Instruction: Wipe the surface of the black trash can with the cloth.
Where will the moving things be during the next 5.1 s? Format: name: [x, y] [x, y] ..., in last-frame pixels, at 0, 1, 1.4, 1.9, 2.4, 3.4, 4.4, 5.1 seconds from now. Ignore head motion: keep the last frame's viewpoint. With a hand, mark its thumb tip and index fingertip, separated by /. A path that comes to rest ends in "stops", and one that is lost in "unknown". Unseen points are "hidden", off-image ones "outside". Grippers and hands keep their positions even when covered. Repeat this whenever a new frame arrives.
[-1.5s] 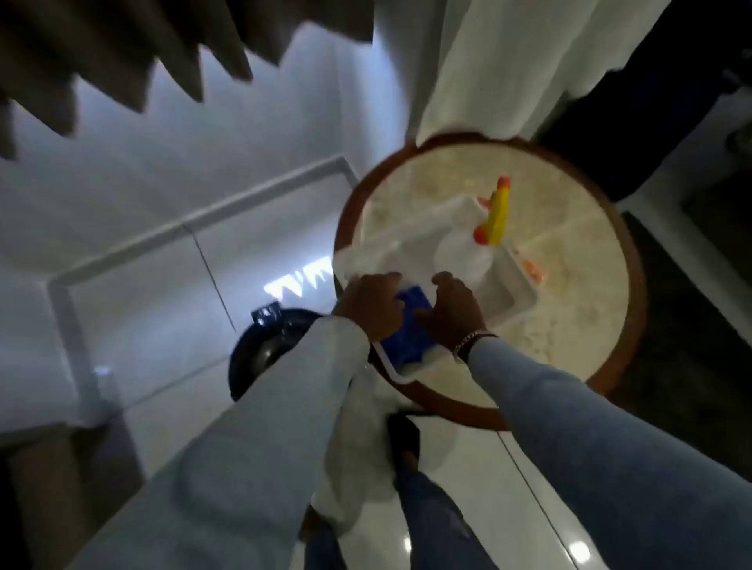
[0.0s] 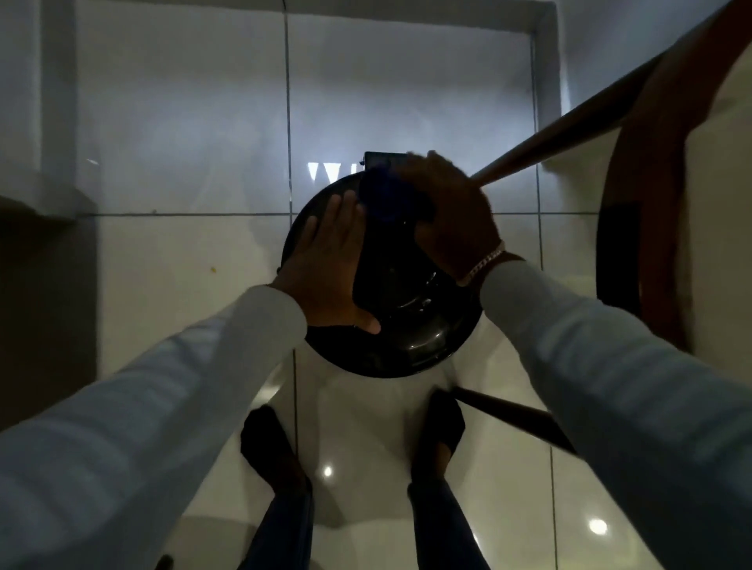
blue cloth: [397, 194] [412, 214] [445, 264] [423, 288] [389, 289] [377, 294] [366, 197] [418, 328]
left hand: [386, 327]/[368, 204] [376, 325]/[360, 208] [375, 324]/[360, 209] [377, 319]/[360, 209] [391, 301]/[356, 195] [399, 335]/[409, 296] [377, 202]/[371, 169] [486, 327]/[418, 303]
right hand: [410, 208]/[400, 169] [375, 224]/[398, 183] [413, 270]/[452, 240] [393, 287]/[436, 268] [453, 231]/[456, 198] [426, 227]/[434, 191] stops

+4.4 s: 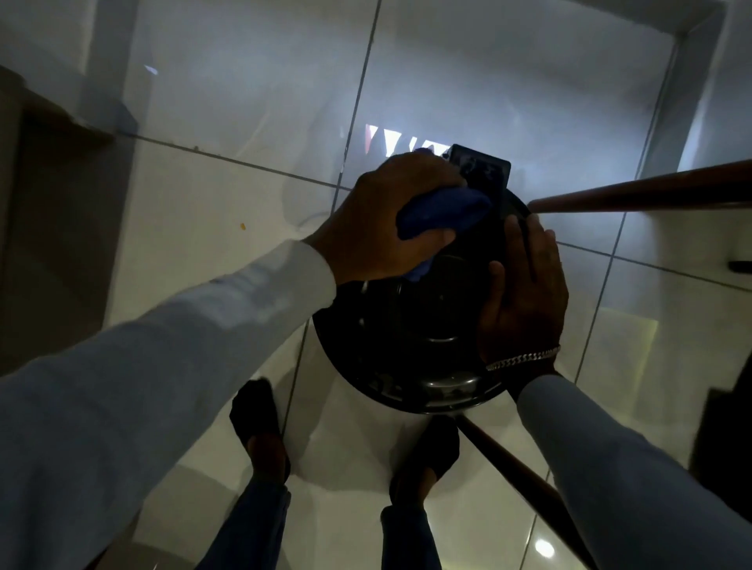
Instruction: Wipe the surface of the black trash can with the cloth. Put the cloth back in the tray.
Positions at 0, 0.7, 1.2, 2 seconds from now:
blue cloth: [437, 217] [451, 380] [329, 318] outside
left hand: [449, 226]/[452, 181] [529, 395]/[462, 356] [341, 330]/[312, 286] unknown
right hand: [496, 261]/[520, 222] [497, 261]/[521, 223] [501, 264]/[524, 219] outside

